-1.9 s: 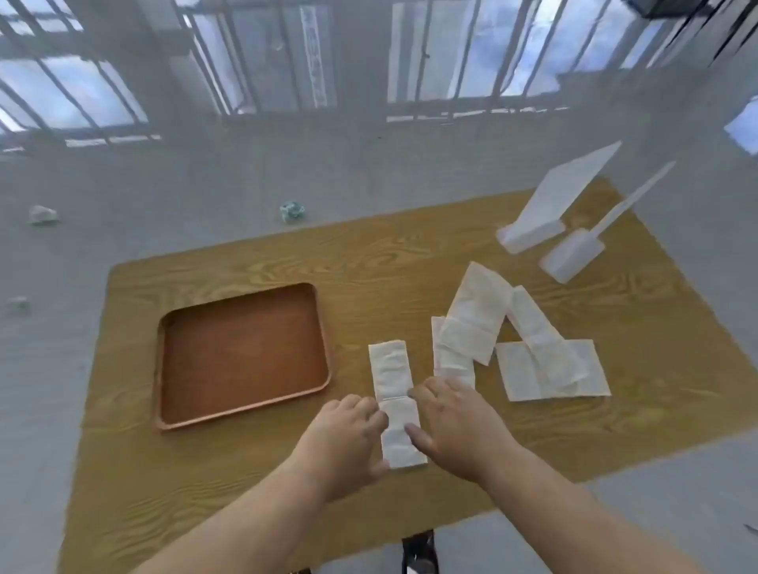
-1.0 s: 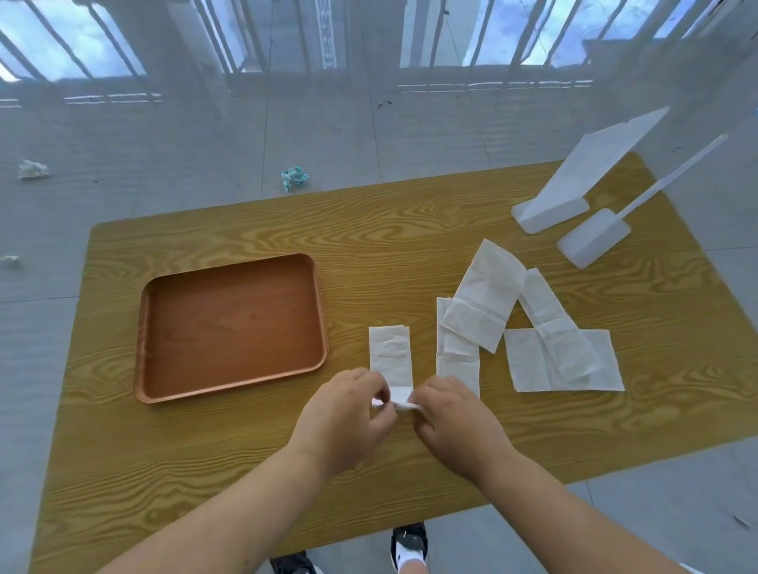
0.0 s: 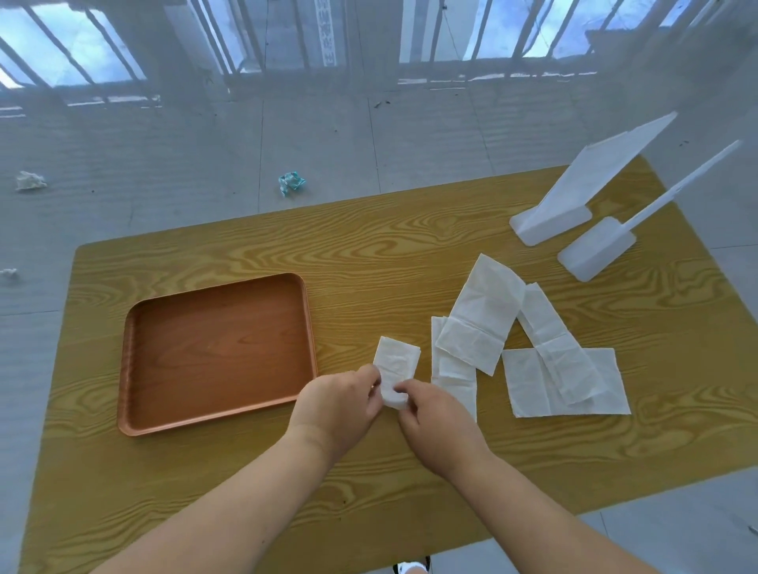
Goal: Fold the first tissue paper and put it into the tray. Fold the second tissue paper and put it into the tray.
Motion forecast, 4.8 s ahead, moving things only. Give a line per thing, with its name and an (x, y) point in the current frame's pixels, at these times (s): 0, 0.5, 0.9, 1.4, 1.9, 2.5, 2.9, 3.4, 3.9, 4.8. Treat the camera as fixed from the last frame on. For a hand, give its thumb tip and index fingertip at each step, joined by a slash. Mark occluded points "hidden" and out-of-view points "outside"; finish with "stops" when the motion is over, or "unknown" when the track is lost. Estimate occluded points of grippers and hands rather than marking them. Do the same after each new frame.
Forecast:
white tissue paper: (396, 369) (395, 371) (399, 367) (278, 349) (226, 343) stops
white tissue paper: (454, 373) (454, 373) (454, 373) (454, 373) (454, 373) (444, 377) (392, 397) (386, 399) (385, 401) (380, 394)
white tissue paper: (482, 314) (482, 314) (482, 314) (482, 314) (482, 314) (482, 314) (422, 330) (424, 318) (445, 322) (445, 322)
left hand: (377, 391)/(367, 391) (383, 395)/(374, 412) (380, 375)/(376, 362) (252, 346)/(251, 331) (199, 334)/(187, 344) (361, 418)/(376, 381) (378, 420)/(388, 395) (371, 433)/(368, 405) (387, 402)/(378, 380) (373, 374)/(365, 368)
right hand: (405, 399)/(392, 381) (415, 427)/(397, 384) (415, 410)/(403, 370) (289, 358)/(277, 349) (245, 340)/(255, 353) (410, 422)/(422, 393) (393, 445)/(379, 406) (426, 403)/(417, 362) (418, 422)/(405, 392) (403, 392)/(399, 390)

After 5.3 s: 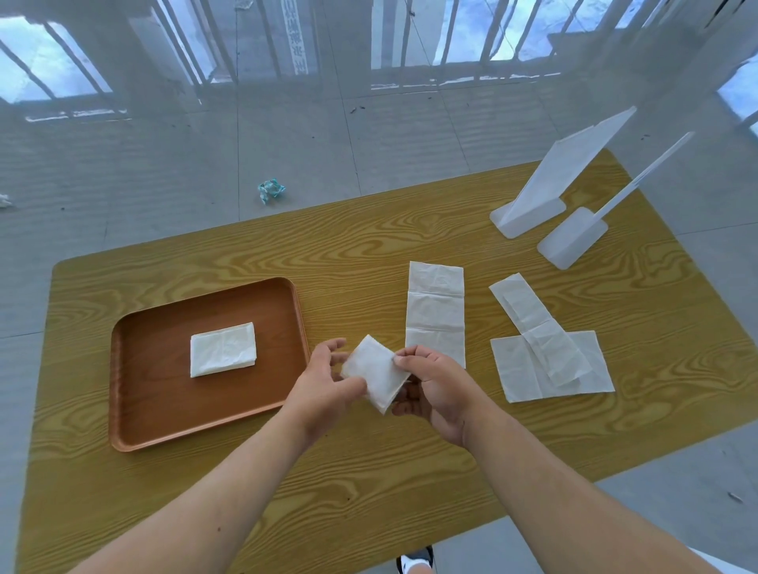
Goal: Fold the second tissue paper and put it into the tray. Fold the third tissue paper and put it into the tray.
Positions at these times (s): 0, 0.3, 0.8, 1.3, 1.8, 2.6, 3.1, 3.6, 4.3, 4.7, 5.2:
white tissue paper: (375, 373) (374, 369) (378, 364) (386, 372) (380, 391) (381, 391) (401, 372) (380, 368) (220, 352) stops
white tissue paper: (436, 312) (436, 312) (436, 312) (436, 312) (436, 312) (436, 312) (436, 312) (436, 312) (436, 312) (436, 312) (387, 354)
left hand: (365, 384)/(347, 342) (358, 372)/(358, 340) (354, 357)/(373, 351) (375, 364)/(345, 314) (360, 356)/(329, 323) (376, 382)/(369, 379) (384, 362)/(379, 370) (364, 363)/(364, 358) (188, 345)/(176, 362) (283, 385)/(276, 340) (365, 428)/(365, 401)
right hand: (394, 362)/(390, 364) (394, 360)/(386, 363) (405, 371)/(403, 372) (402, 369)/(396, 372) (404, 365)/(401, 369) (393, 421)/(383, 405) (418, 358)/(423, 343) (392, 377)/(383, 368) (241, 347)/(254, 358) (352, 342)/(371, 312) (379, 398)/(374, 364)

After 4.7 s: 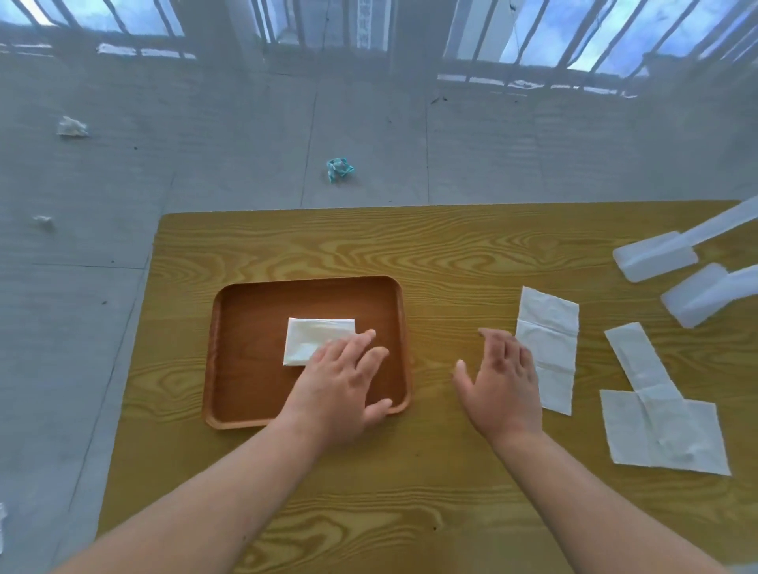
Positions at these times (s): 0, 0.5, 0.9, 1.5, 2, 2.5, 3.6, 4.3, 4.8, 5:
white tissue paper: (548, 348) (489, 382) (485, 394) (487, 393) (480, 389) (488, 386) (487, 385) (316, 348) (323, 344) (323, 344)
left hand: (393, 398)/(383, 346) (467, 461)/(466, 429) (489, 442)/(475, 431) (486, 451)/(473, 437) (465, 432)/(457, 430) (490, 402)/(468, 379) (492, 416)/(476, 385) (298, 334)/(284, 349) (407, 410)/(404, 363) (458, 436)/(459, 388)
right hand: (462, 364)/(484, 336) (492, 435)/(486, 395) (504, 480)/(508, 434) (536, 424)/(540, 421) (511, 460)/(504, 434) (525, 401)/(525, 410) (500, 383)/(491, 380) (344, 346)/(351, 356) (483, 383)/(496, 359) (571, 408)/(605, 386)

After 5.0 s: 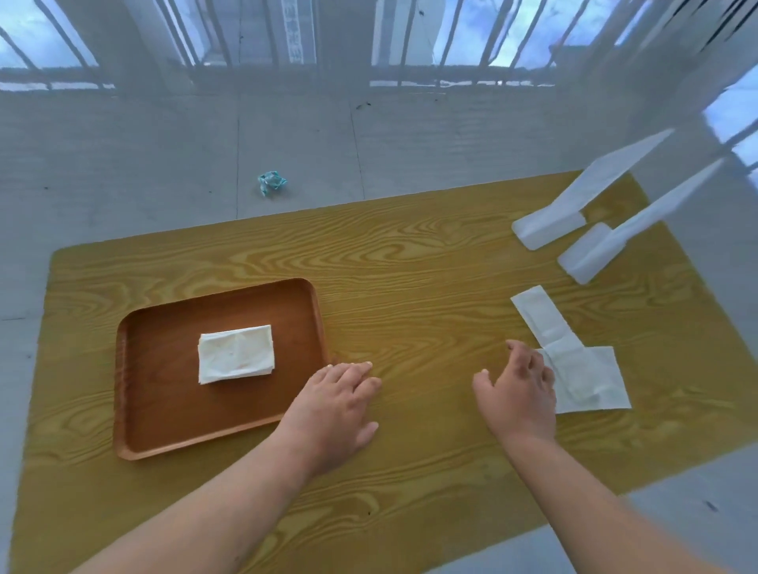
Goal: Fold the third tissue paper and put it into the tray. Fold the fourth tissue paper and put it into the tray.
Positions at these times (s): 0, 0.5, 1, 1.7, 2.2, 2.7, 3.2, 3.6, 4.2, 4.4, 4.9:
white tissue paper: (585, 386) (490, 367) (501, 366) (448, 377) (420, 392) (418, 395) (421, 395) (427, 395) (430, 386) (433, 389) (434, 392)
white tissue paper: (560, 344) (523, 342) (548, 342) (488, 344) (464, 361) (462, 362) (467, 365) (484, 363) (536, 345) stops
left hand: (380, 419)/(380, 374) (424, 441)/(431, 401) (448, 437)/(451, 383) (426, 434)/(426, 382) (396, 432)/(383, 409) (399, 431)/(388, 403) (397, 428)/(386, 409) (400, 424)/(388, 408) (403, 413)/(381, 396) (408, 397)/(377, 374) (390, 387)/(389, 374)
right hand: (484, 374)/(513, 348) (458, 391)/(449, 365) (516, 397)/(511, 363) (514, 395)/(507, 357) (475, 388)/(477, 390) (459, 387)/(463, 382) (474, 377)/(480, 365) (509, 369)/(512, 377) (449, 442)/(440, 408) (452, 441)/(442, 408) (459, 443)/(447, 403)

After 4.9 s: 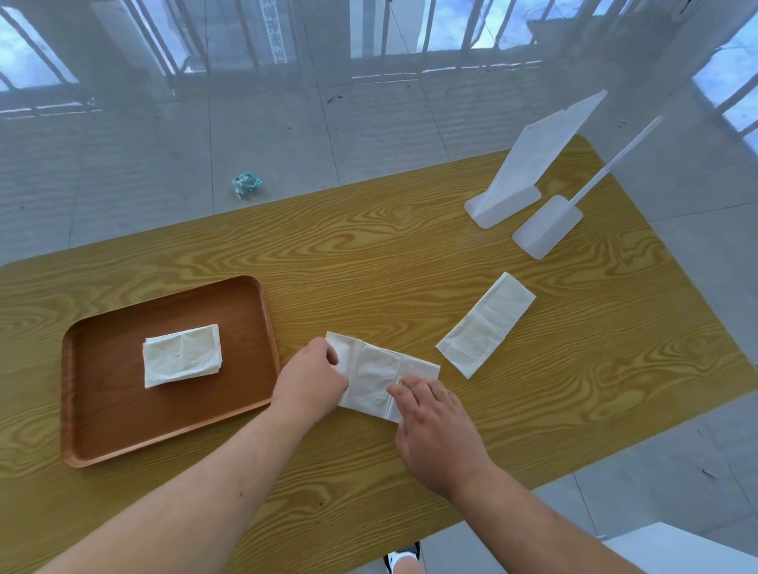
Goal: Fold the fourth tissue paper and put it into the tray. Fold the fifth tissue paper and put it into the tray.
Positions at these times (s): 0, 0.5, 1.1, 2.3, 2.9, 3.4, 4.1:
white tissue paper: (378, 379) (374, 378) (372, 369) (305, 348) (175, 354) stops
white tissue paper: (487, 324) (487, 324) (487, 324) (487, 324) (487, 324) (487, 324) (380, 365)
left hand: (335, 377)/(333, 364) (364, 361)/(341, 347) (348, 364)/(344, 338) (293, 351)/(289, 335) (150, 353)/(128, 368) (305, 406)/(300, 340) (363, 419)/(357, 389)
right hand: (404, 427)/(394, 389) (407, 417)/(394, 389) (395, 428)/(376, 389) (325, 348)/(320, 342) (206, 341)/(217, 351) (405, 342)/(438, 302) (411, 392)/(398, 367)

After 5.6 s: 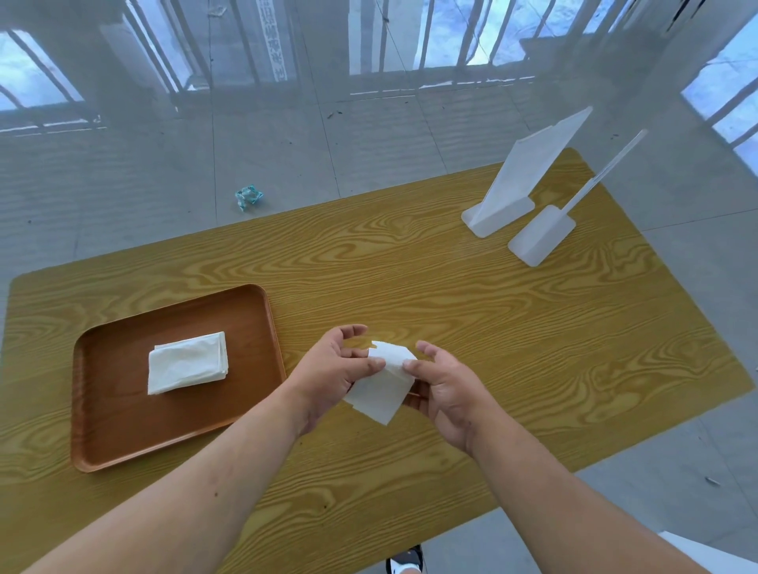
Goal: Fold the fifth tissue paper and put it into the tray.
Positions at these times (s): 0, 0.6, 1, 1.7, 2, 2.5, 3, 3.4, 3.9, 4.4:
white tissue paper: (383, 381) (373, 360) (374, 343) (375, 365) (382, 387) (370, 384) (373, 374) (372, 373) (374, 377) (381, 382)
left hand: (386, 361)/(368, 332) (365, 364)/(370, 360) (369, 351)/(371, 361) (362, 361)/(366, 361) (349, 366)/(369, 367) (359, 363)/(352, 334) (353, 388)/(341, 352) (359, 396)/(348, 355) (360, 379)/(343, 350) (366, 381)/(343, 355)
right hand: (402, 363)/(416, 346) (391, 368)/(399, 338) (383, 353)/(390, 328) (385, 361)/(373, 355) (389, 373)/(376, 368) (379, 402)/(366, 392) (394, 372)/(392, 345) (388, 415)/(375, 380) (385, 423)/(372, 382) (387, 442)/(373, 393)

